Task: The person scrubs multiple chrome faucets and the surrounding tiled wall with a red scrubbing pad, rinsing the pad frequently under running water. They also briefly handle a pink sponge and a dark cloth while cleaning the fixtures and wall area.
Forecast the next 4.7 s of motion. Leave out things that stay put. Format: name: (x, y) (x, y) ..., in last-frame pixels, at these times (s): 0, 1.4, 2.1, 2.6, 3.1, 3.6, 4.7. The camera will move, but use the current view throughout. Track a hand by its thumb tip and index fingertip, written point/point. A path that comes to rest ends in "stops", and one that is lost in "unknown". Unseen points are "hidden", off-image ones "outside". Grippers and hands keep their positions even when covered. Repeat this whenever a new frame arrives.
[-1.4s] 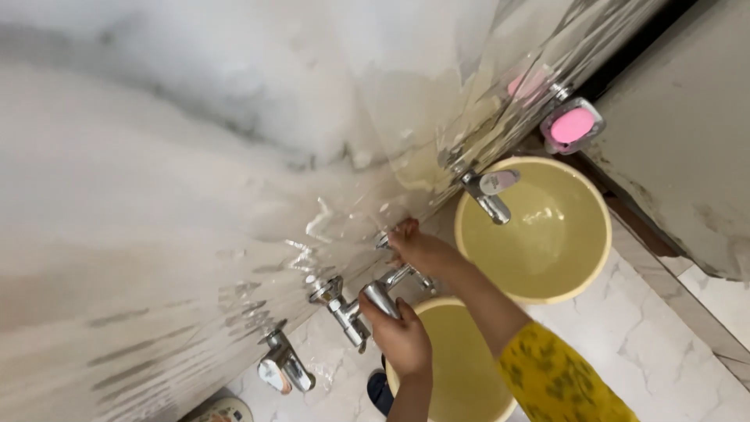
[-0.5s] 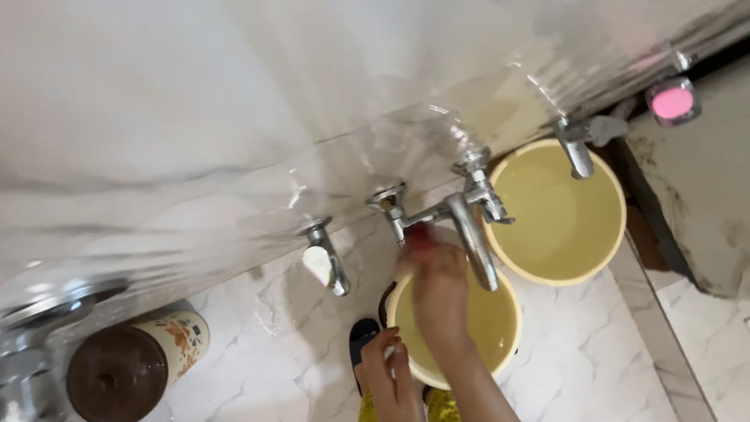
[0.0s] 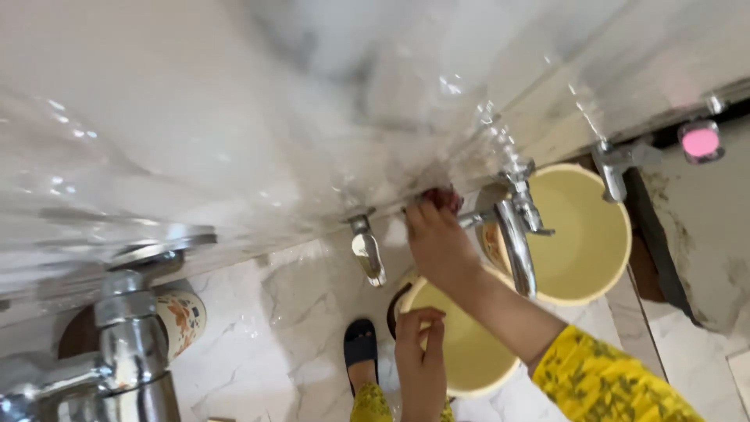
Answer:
red and dark scrubbing cloth: (441, 200) (420, 216) (423, 225) (425, 235) (483, 186) (511, 230) (448, 333)
left hand: (434, 319)/(443, 314) (407, 199)/(430, 206) (425, 231)/(429, 217) (420, 251)/(421, 243) (449, 317)/(442, 280) (439, 321)/(441, 292) (454, 350)/(436, 316)
right hand: (422, 238)/(418, 224) (433, 207)/(446, 204) (438, 216)/(436, 218) (432, 231)/(434, 218) (463, 215)/(476, 192) (499, 237)/(524, 207) (466, 355)/(454, 327)

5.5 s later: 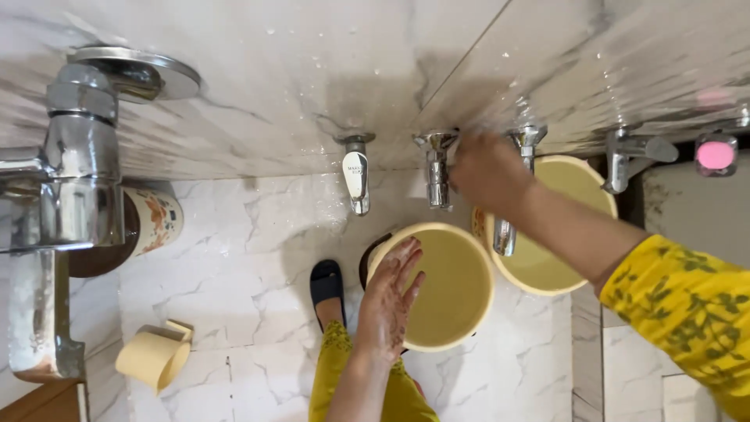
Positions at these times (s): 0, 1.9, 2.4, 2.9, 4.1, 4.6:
red and dark scrubbing cloth: (457, 147) (462, 194) (462, 186) (426, 191) (472, 229) (472, 225)
left hand: (393, 263)/(411, 240) (427, 233)/(435, 223) (462, 243)/(452, 202) (480, 249)/(466, 203) (461, 228)/(463, 202) (456, 225)/(464, 201)
right hand: (479, 166)/(474, 163) (485, 188)/(478, 186) (476, 178)/(467, 174) (440, 188)/(422, 188) (467, 231)/(471, 227) (463, 227)/(473, 224)

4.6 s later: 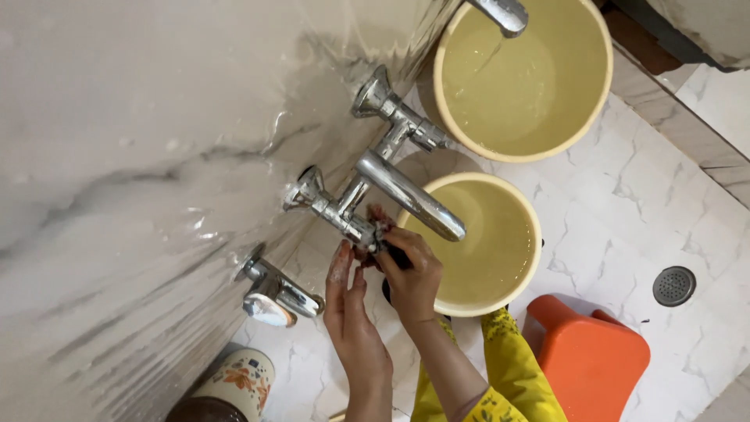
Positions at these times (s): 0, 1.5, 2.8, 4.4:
red and dark scrubbing cloth: (387, 240) (458, 137) (423, 133) (232, 265)
left hand: (356, 286)/(345, 250) (448, 193)/(459, 185) (431, 146)/(435, 138) outside
right hand: (381, 250)/(385, 241) (455, 149)/(455, 133) (413, 156)/(413, 142) (260, 272)/(231, 261)

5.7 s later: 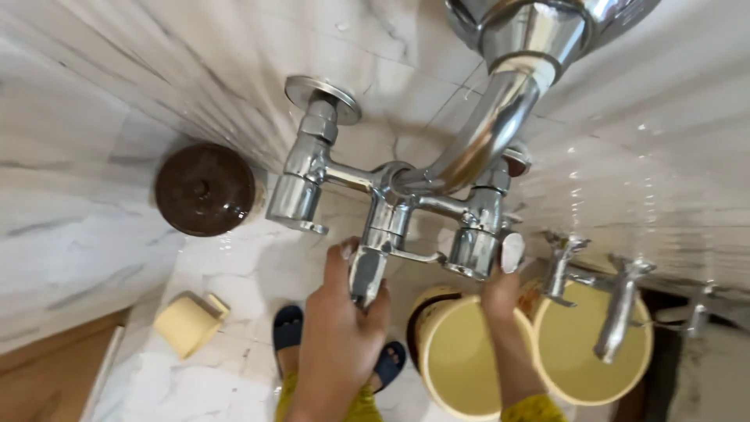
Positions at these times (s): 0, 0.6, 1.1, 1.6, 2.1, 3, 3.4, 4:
red and dark scrubbing cloth: hidden (477, 293) (534, 287) hidden hidden (472, 291) (491, 276) (420, 356)
left hand: (384, 290)/(363, 248) (364, 298)/(353, 254) (361, 299)/(351, 254) (355, 300)/(346, 255) (347, 290)/(335, 251) (351, 296)/(343, 257) (357, 298)/(352, 258) (433, 384)/(416, 337)
right hand: (490, 268)/(492, 284) (499, 272)/(490, 276) (502, 250)/(498, 253) (466, 260)/(470, 248) (463, 265)/(469, 248) (491, 265)/(476, 268) (492, 282)/(489, 276) (429, 375)/(435, 341)

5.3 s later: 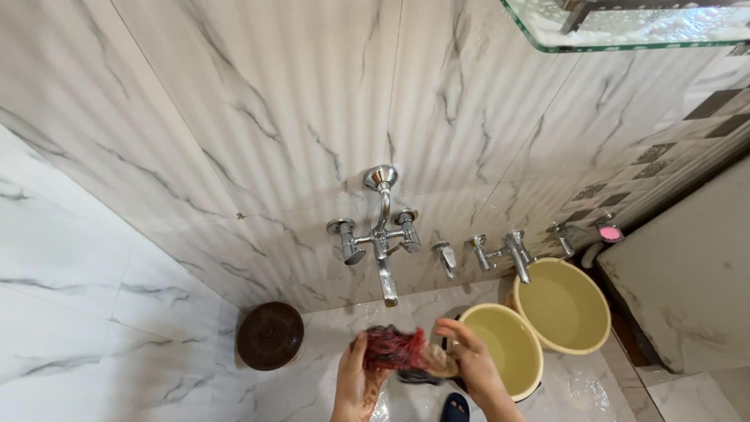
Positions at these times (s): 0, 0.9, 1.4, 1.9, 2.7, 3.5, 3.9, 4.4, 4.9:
red and dark scrubbing cloth: (404, 353) (406, 309) (409, 288) (402, 272) (394, 245) (390, 235) (406, 247) (393, 221) (387, 238)
left hand: (368, 332)/(383, 333) (409, 313)/(384, 300) (409, 298)/(381, 273) (405, 283)/(394, 279) (371, 284)/(368, 272) (354, 283)/(357, 279) (341, 278)/(344, 279) (343, 290)/(346, 290) (333, 289)/(336, 288)
right hand: (452, 349)/(437, 324) (424, 283)/(417, 268) (424, 282)/(405, 288) (421, 283)/(415, 277) (391, 243)/(399, 245) (388, 241)/(400, 242) (403, 238)/(398, 242) (385, 220)/(394, 227) (390, 226)/(389, 233)

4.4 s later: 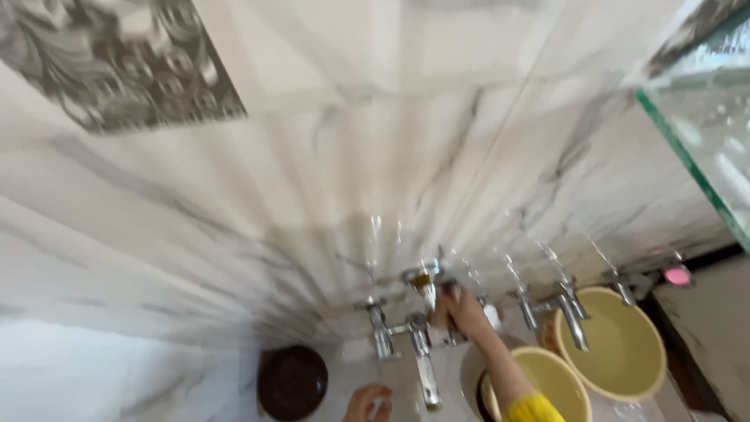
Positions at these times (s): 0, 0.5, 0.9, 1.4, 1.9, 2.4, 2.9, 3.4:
red and dark scrubbing cloth: (448, 293) (445, 328) (449, 400) (392, 368) (371, 391) (392, 373) (358, 351) (368, 324)
left hand: (388, 398)/(391, 393) (378, 412)/(381, 405) (377, 403)/(385, 403) (352, 397)/(357, 397) (343, 412)/(353, 411) (338, 420)/(348, 420) (343, 410)/(352, 408) (346, 404)/(354, 405)
right hand: (438, 296)/(448, 298) (449, 315)/(444, 314) (452, 389)/(447, 388) (394, 374)/(398, 372) (380, 388)/(373, 378) (413, 374)/(405, 356) (365, 359)/(361, 354) (373, 344)/(373, 324)

